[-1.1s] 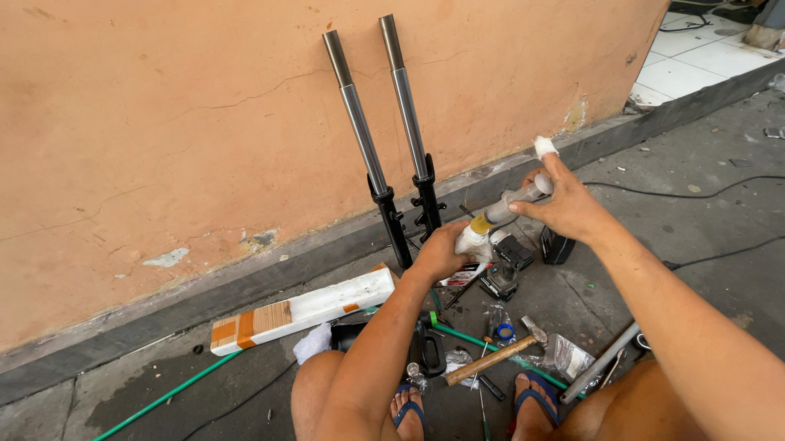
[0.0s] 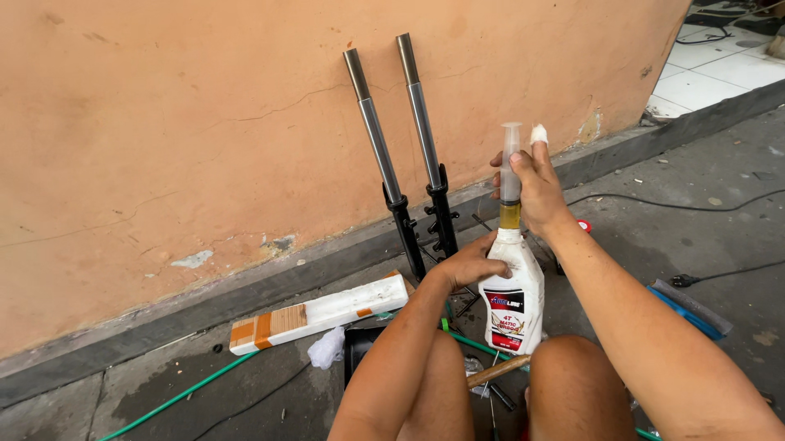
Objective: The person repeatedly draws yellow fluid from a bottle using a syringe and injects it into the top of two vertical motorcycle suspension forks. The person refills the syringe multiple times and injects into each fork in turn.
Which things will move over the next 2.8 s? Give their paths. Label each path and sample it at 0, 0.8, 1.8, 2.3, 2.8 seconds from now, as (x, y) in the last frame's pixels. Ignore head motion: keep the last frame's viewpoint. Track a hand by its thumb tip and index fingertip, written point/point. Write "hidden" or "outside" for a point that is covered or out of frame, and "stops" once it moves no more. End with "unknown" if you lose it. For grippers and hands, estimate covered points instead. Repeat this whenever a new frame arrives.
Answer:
large clear plastic syringe: (510, 175) (506, 192) (510, 195) (507, 191) (513, 171)
left hand: (509, 276)/(516, 241) (515, 236)/(513, 226) (515, 232)/(521, 239) (510, 234)/(515, 241) (517, 228)/(510, 221)
right hand: (514, 153)/(518, 155) (503, 162)/(517, 162) (513, 136)/(529, 112) (521, 122)/(519, 125) (543, 95)/(527, 105)

